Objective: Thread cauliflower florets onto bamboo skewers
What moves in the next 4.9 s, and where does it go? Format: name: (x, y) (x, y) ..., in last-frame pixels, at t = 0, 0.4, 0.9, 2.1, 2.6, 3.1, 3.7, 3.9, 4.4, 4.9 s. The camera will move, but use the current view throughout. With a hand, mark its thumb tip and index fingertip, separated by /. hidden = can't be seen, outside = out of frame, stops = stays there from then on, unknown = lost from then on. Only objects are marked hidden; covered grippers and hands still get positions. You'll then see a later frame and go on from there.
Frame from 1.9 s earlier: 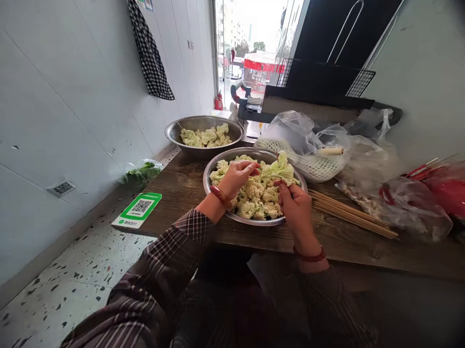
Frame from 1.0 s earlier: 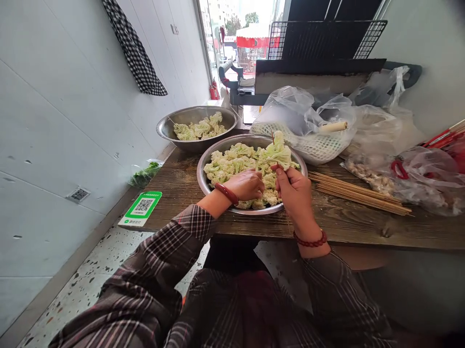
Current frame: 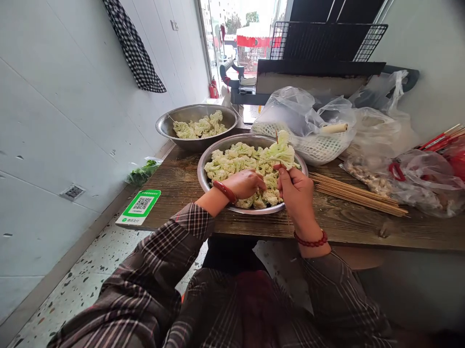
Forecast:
bamboo skewer with cauliflower: (280, 153) (280, 153) (280, 153) (270, 156) (267, 156) (262, 160) (262, 161) (258, 161) stops
left hand: (256, 188)/(265, 195) (257, 195)/(261, 197) (254, 194)/(260, 195) (245, 148)/(240, 150) (240, 143)/(236, 149) (247, 151)/(246, 142) (248, 152)/(244, 143) (242, 147)/(243, 142) (239, 147)/(236, 143) (239, 147)/(236, 143)
right hand: (280, 169)/(272, 170) (280, 168)/(271, 170) (280, 168)/(272, 169) (272, 170)/(267, 182) (270, 173)/(266, 181) (265, 174)/(270, 192) (267, 176)/(267, 190) (262, 177)/(268, 193) stops

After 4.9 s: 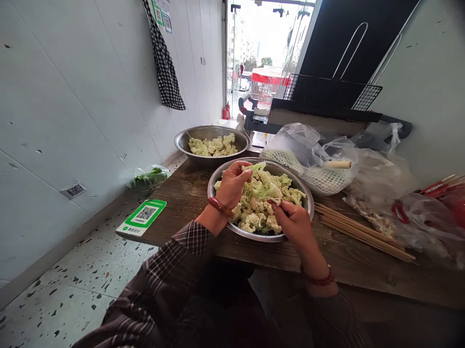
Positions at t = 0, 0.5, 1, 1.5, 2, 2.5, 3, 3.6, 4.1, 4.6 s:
bamboo skewer with cauliflower: (267, 188) (266, 188) (270, 188) (269, 188) (272, 188) (276, 186) (282, 183) (275, 183) (279, 183) (284, 188)
long-stemmed cauliflower floret: (256, 169) (256, 169) (259, 170) (259, 170) (262, 172) (268, 175) (273, 173) (263, 173) (266, 174) (270, 173)
left hand: (254, 171)/(252, 167) (256, 174)/(253, 167) (258, 174)/(255, 168) (257, 174)/(253, 173) (260, 178)/(255, 176) (263, 172)/(262, 172) (282, 181)/(274, 175) (274, 178)/(263, 176) (282, 180)/(269, 176) (286, 188)/(274, 181)
right hand: (271, 204)/(278, 221) (270, 204)/(281, 221) (274, 204)/(284, 222) (275, 205)/(288, 223) (275, 204)/(287, 223) (278, 201)/(272, 208) (281, 198)/(279, 213) (278, 202)/(270, 202) (280, 202)/(272, 205) (282, 201)/(279, 214)

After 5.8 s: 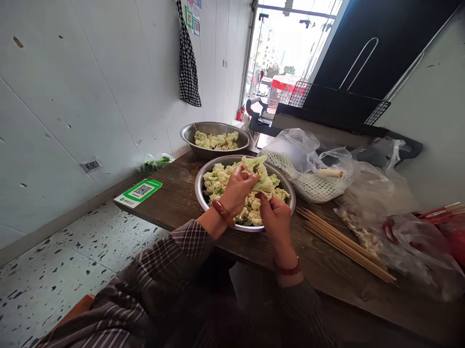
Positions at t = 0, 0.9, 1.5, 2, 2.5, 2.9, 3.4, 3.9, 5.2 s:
bamboo skewer with cauliflower: (264, 182) (260, 184) (270, 182) (283, 182) (280, 181) (279, 180) (261, 184) stops
long-stemmed cauliflower floret: (252, 163) (254, 164) (266, 169) (283, 169) (280, 169) (279, 169) hidden hidden hidden
round white cauliflower floret: hidden hidden hidden hidden hidden (251, 167) (247, 151) (247, 150) (254, 155)
left hand: (264, 175)/(255, 168) (258, 164)/(253, 168) (250, 159)/(250, 163) (257, 170)/(259, 169) (247, 183)/(250, 186) (252, 166)/(252, 163) (250, 153)/(248, 149) (250, 153)/(252, 144) (251, 154)/(252, 155)
right hand: (261, 195)/(255, 205) (260, 197)/(255, 205) (269, 192)/(261, 197) (280, 192)/(272, 195) (278, 191)/(271, 195) (277, 191)/(270, 195) (262, 195)/(260, 207) (264, 195)/(260, 204) (260, 195)/(266, 213)

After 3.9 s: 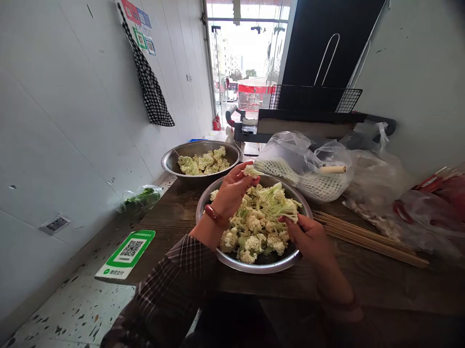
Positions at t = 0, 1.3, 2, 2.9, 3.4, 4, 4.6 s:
round white cauliflower floret: (251, 172) (260, 176) (261, 177) (260, 177) (262, 178) (266, 181) (272, 186)
left hand: (257, 176)/(254, 163) (258, 177)/(257, 176) (257, 179)/(254, 178) (258, 178)/(254, 178) (259, 181)/(254, 182) (262, 185)/(258, 185) (267, 189)/(265, 190)
right hand: (284, 218)/(280, 228) (280, 221)/(293, 239) (280, 221)/(293, 240) (279, 221)/(292, 240) (280, 222)/(295, 241) (282, 222)/(289, 237) (285, 220)/(281, 224)

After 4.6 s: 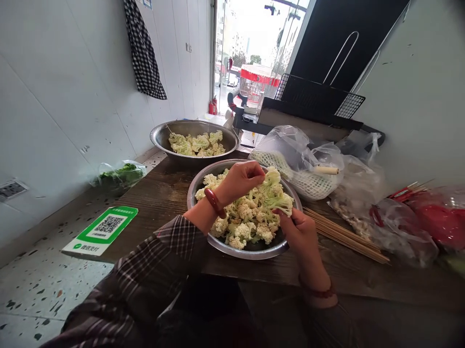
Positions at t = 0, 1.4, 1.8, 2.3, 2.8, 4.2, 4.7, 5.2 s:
bamboo skewer with cauliflower: (277, 197) (269, 190) (270, 191) (273, 188) (295, 182) (297, 183) (297, 181) (294, 183)
round white cauliflower floret: (272, 176) (264, 169) (268, 171) (271, 170) (299, 163) (303, 164) (304, 163) (299, 164)
left hand: (266, 179)/(263, 179) (266, 165)/(263, 175) (269, 169)/(258, 182) (264, 167)/(265, 175) (265, 197)/(270, 200) (267, 208)/(272, 210) (251, 223)/(255, 229) (267, 187)/(269, 183)
right hand: (278, 211)/(273, 215) (275, 212)/(267, 214) (275, 212)/(284, 232) (280, 210)/(273, 213) (294, 206)/(285, 208) stops

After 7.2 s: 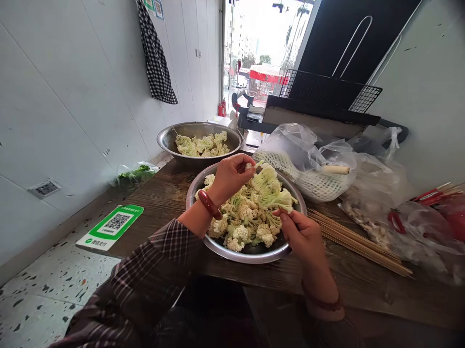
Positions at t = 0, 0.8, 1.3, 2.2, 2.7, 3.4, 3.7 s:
bamboo skewer with cauliflower: (272, 191) (273, 189) (269, 193) (303, 180) (317, 173) (282, 147) (208, 106)
left hand: (255, 170)/(255, 169) (254, 155)/(261, 166) (260, 171)/(255, 180) (253, 159)/(257, 164) (287, 227)/(279, 227) (257, 186)/(250, 194) (185, 132)/(186, 138)
right hand: (280, 214)/(271, 216) (281, 215)/(272, 218) (276, 217)/(270, 222) (299, 207)/(289, 209) (305, 196)/(297, 200) (286, 198)/(282, 190) (286, 210)/(281, 205)

